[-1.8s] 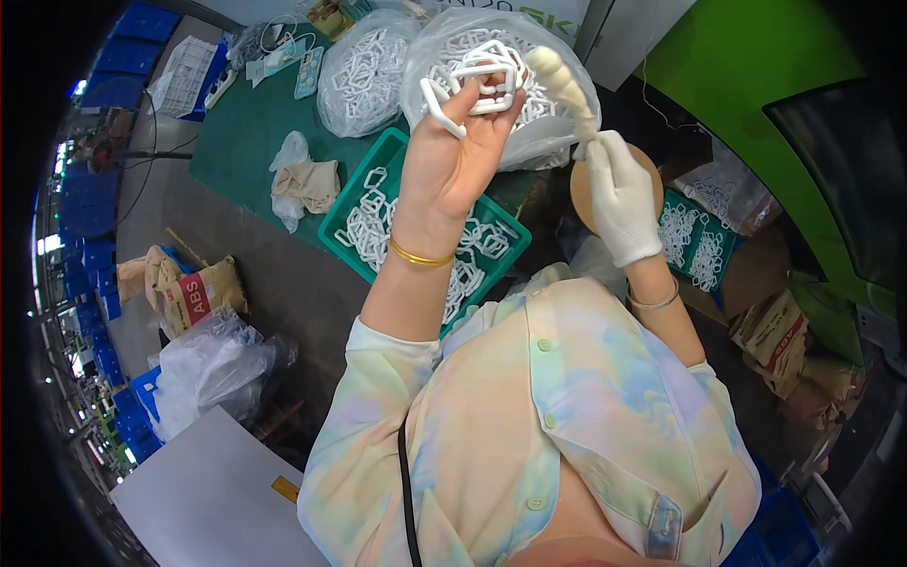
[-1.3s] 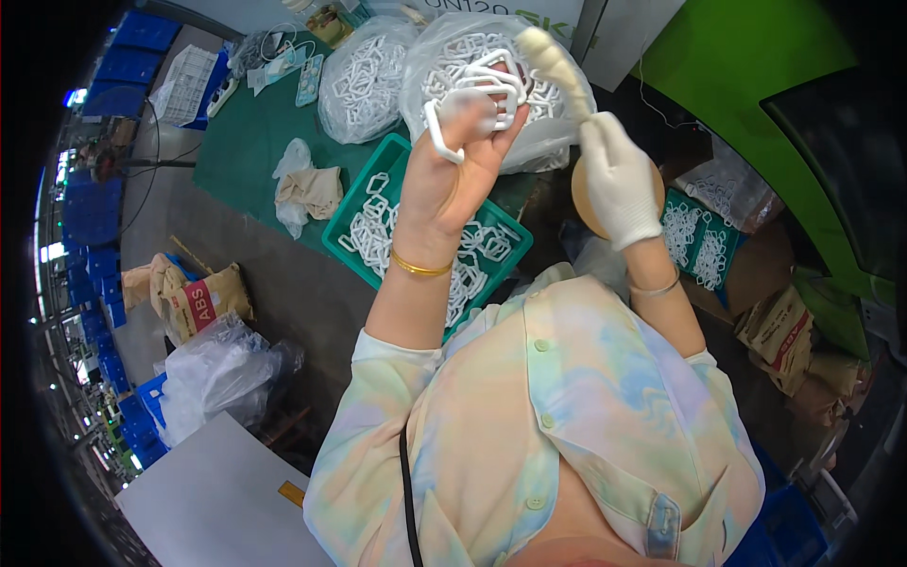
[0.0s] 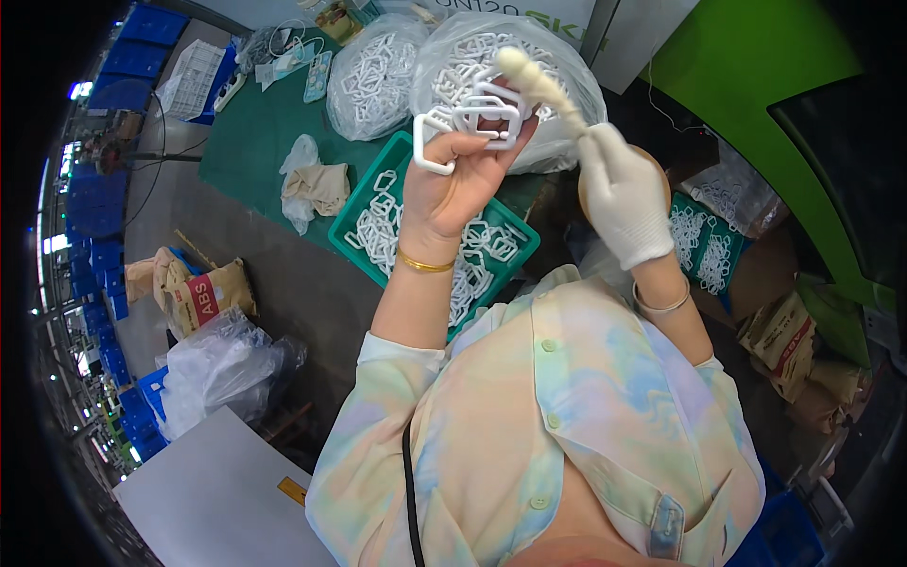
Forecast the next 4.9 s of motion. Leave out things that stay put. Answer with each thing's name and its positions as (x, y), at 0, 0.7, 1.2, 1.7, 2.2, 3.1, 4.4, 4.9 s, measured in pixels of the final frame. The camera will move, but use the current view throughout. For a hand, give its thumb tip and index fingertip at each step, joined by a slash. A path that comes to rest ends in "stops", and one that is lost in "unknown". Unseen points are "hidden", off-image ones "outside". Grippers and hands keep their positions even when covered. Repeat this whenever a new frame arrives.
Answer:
cream tape-wrapped hand tool: (550, 94) (650, 77) (650, 83) (646, 86) (653, 94) (646, 100) (642, 105) (508, 158)
bunch of white plastic rings: (478, 122) (445, 49) hidden hidden hidden hidden hidden hidden
bunch of white plastic rings: hidden hidden hidden hidden hidden (489, 223) (468, 203) (441, 194)
left hand: (480, 139)/(492, 82) (455, 70)/(467, 28) (503, 129)/(516, 110) (524, 118)/(537, 93) (439, 111)/(435, 109) (478, 222)/(478, 216) (465, 209)/(462, 201) (437, 192)/(443, 175)
right hand: (588, 144)/(590, 144) (655, 123)/(647, 126) (661, 129)/(653, 134) (654, 132)/(647, 136) (660, 142)/(650, 149) (654, 149)/(646, 156) (649, 154)/(643, 158) (546, 198)/(543, 200)

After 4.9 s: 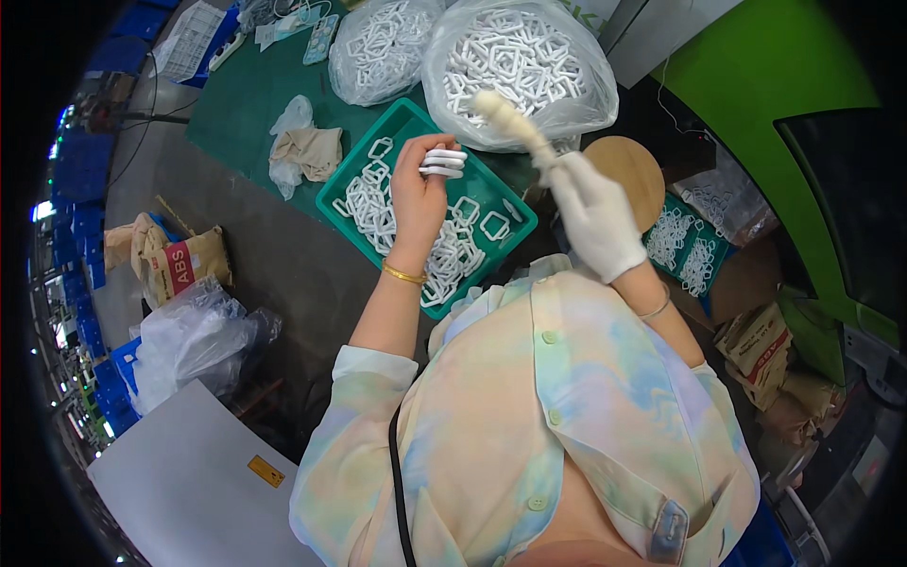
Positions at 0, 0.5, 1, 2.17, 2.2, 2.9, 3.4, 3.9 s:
cream tape-wrapped hand tool: (522, 130) (521, 111) (514, 103) (528, 90) (513, 103) (542, 91) (641, 79) hidden
bunch of white plastic rings: (444, 163) (480, 145) (491, 152) (488, 127) (485, 133) (480, 116) (502, 59) hidden
left hand: (439, 160)/(447, 143) (477, 125)/(497, 108) (494, 138)/(503, 131) (474, 124)/(500, 94) (474, 124)/(500, 93) (470, 122)/(493, 82) (483, 66)/(479, 6) (499, 221)/(499, 212)
right hand: (557, 175)/(552, 178) (525, 178)/(530, 158) (542, 157)/(539, 159) (550, 148)/(554, 146) (549, 150)/(551, 151) (569, 143)/(565, 146) (645, 127)/(632, 133) unknown

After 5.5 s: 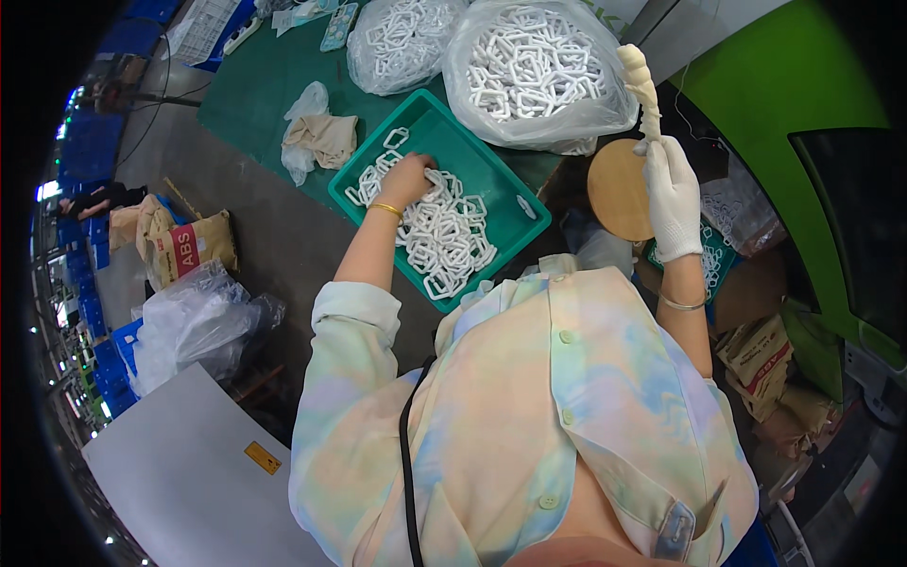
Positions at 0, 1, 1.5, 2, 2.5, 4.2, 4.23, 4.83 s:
cream tape-wrapped hand tool: (645, 95) (524, 126) (532, 99) (517, 148) (604, 67) (619, 76) (627, 77) (672, 82)
bunch of white plastic rings: (431, 177) (488, 125) (523, 136) (506, 120) (519, 127) (502, 87) (503, 83) hidden
left hand: (430, 176)/(435, 165) (484, 128)/(499, 98) (525, 137)/(522, 111) (512, 122)/(525, 110) (519, 112)/(539, 99) (493, 85)/(509, 62) (493, 80)/(509, 57) outside
right hand: (652, 143)/(639, 148) (549, 173)/(544, 178) (539, 161)/(548, 147) (561, 177)/(565, 180) (555, 140)/(565, 125) (625, 130)/(620, 135) (631, 129)/(625, 135) (671, 127)/(657, 136)

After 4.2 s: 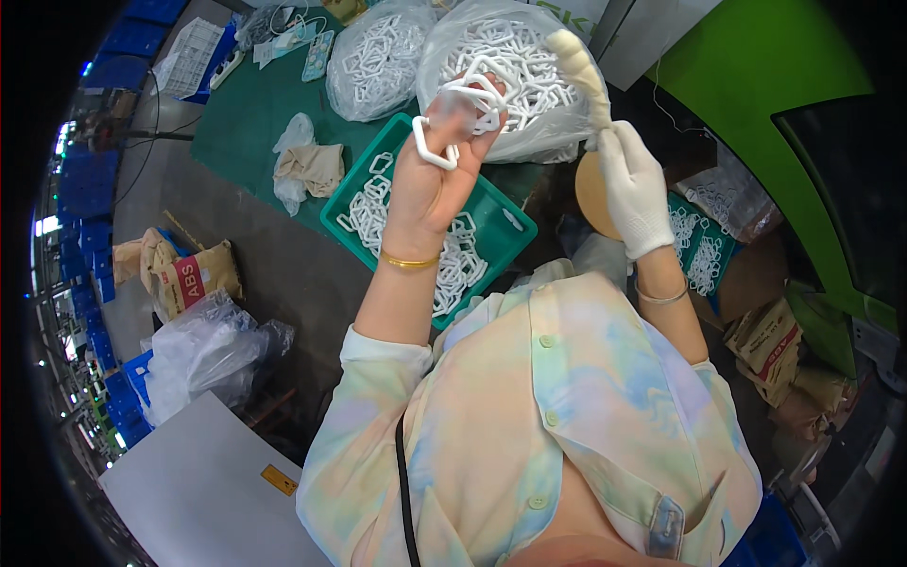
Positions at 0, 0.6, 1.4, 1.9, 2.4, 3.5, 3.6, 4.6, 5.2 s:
cream tape-wrapped hand tool: (591, 82) (640, 80) (627, 89) (626, 92) (622, 91) (622, 97) (619, 95) (505, 134) (489, 123)
bunch of white plastic rings: hidden hidden (434, 198) (439, 195) (447, 203) (458, 204) (460, 204) (445, 138) (502, 157)
left hand: (456, 105)/(470, 79) (480, 13)/outside (432, 213)/(423, 201) (433, 199)/(431, 185) (447, 218)/(447, 199) (450, 204)/(452, 197) (451, 204)/(451, 198) (448, 143)/(453, 114) (495, 159)/(489, 133)
right hand: (600, 135)/(596, 141) (643, 127)/(630, 138) (633, 137)/(621, 149) (632, 141)/(620, 155) (631, 140)/(619, 153) (630, 148)/(621, 160) (629, 147)/(621, 159) (529, 183)/(525, 192) (508, 181)/(526, 167)

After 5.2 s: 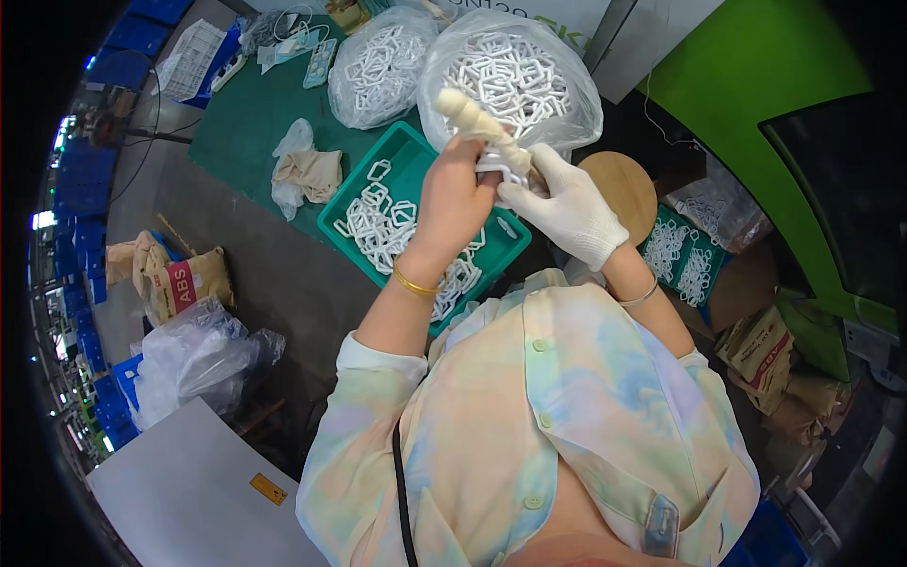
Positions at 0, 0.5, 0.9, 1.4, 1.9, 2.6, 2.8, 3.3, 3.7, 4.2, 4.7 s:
cream tape-wrapped hand tool: (489, 129) (518, 121) (510, 98) (525, 99) (546, 108) (449, 154) (520, 102) (492, 147) (607, 85) (631, 87) (629, 98)
bunch of white plastic rings: (500, 163) (477, 164) (496, 172) (475, 153) (468, 153) (505, 142) (472, 152) (465, 134) (453, 55) (475, 15) hidden
left hand: (494, 165)/(489, 140) (483, 136)/(505, 132) (497, 143)/(522, 133) (480, 139)/(495, 110) (474, 141)/(485, 111) (504, 145)/(520, 118) (480, 148)/(486, 112) (466, 143)/(475, 104) (460, 58)/(464, 23) (465, 2)/outside (444, 213)/(438, 198)
right hand: (507, 184)/(523, 172) (541, 170)/(544, 171) (516, 166)/(516, 151) (536, 163)/(547, 162) (565, 159)/(560, 166) (483, 202)/(491, 183) (537, 160)/(544, 155) (528, 189)/(530, 192) (614, 136)/(609, 144) (634, 133)/(624, 144) (635, 143)/(625, 154)

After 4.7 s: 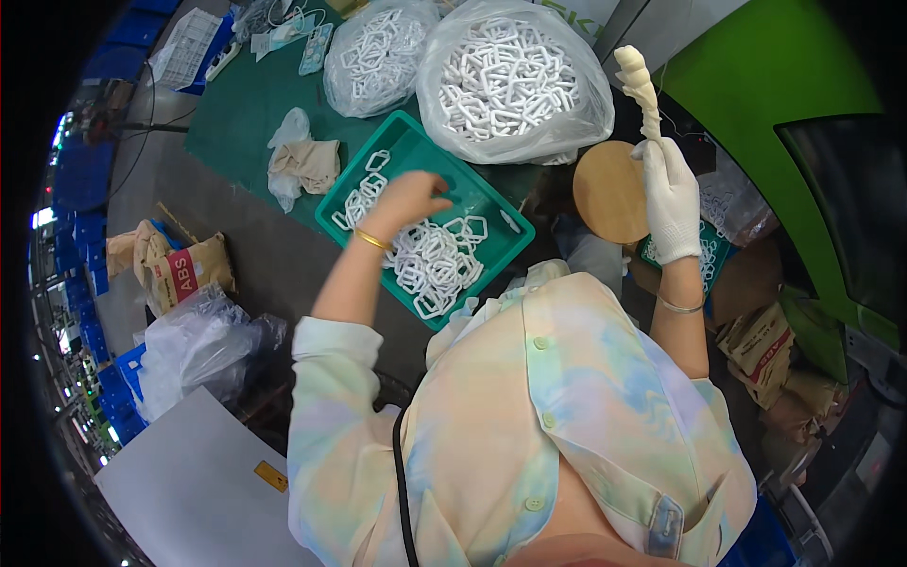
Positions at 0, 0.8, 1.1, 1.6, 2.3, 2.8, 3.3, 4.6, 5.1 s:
cream tape-wrapped hand tool: (643, 95) (626, 100) (618, 98) (631, 105) (609, 98) (582, 107) (553, 132) (493, 157) (498, 125)
bunch of white plastic rings: hidden hidden hidden hidden hidden hidden (411, 155) (461, 155) (500, 167)
left hand: (445, 205)/(439, 189) (423, 247)/(421, 234) (436, 226)/(436, 212) (426, 190)/(425, 181) (452, 200)/(448, 184) (437, 172)/(440, 158) (405, 156)/(406, 147) (457, 156)/(470, 130) (501, 162)/(503, 145)
right hand: (647, 143)/(636, 153) (633, 151)/(623, 160) (626, 148)/(617, 159) (638, 155)/(627, 167) (620, 151)/(614, 161) (595, 162)/(592, 162) (579, 176)/(577, 178) (524, 202)/(523, 199) (507, 196)/(516, 175)

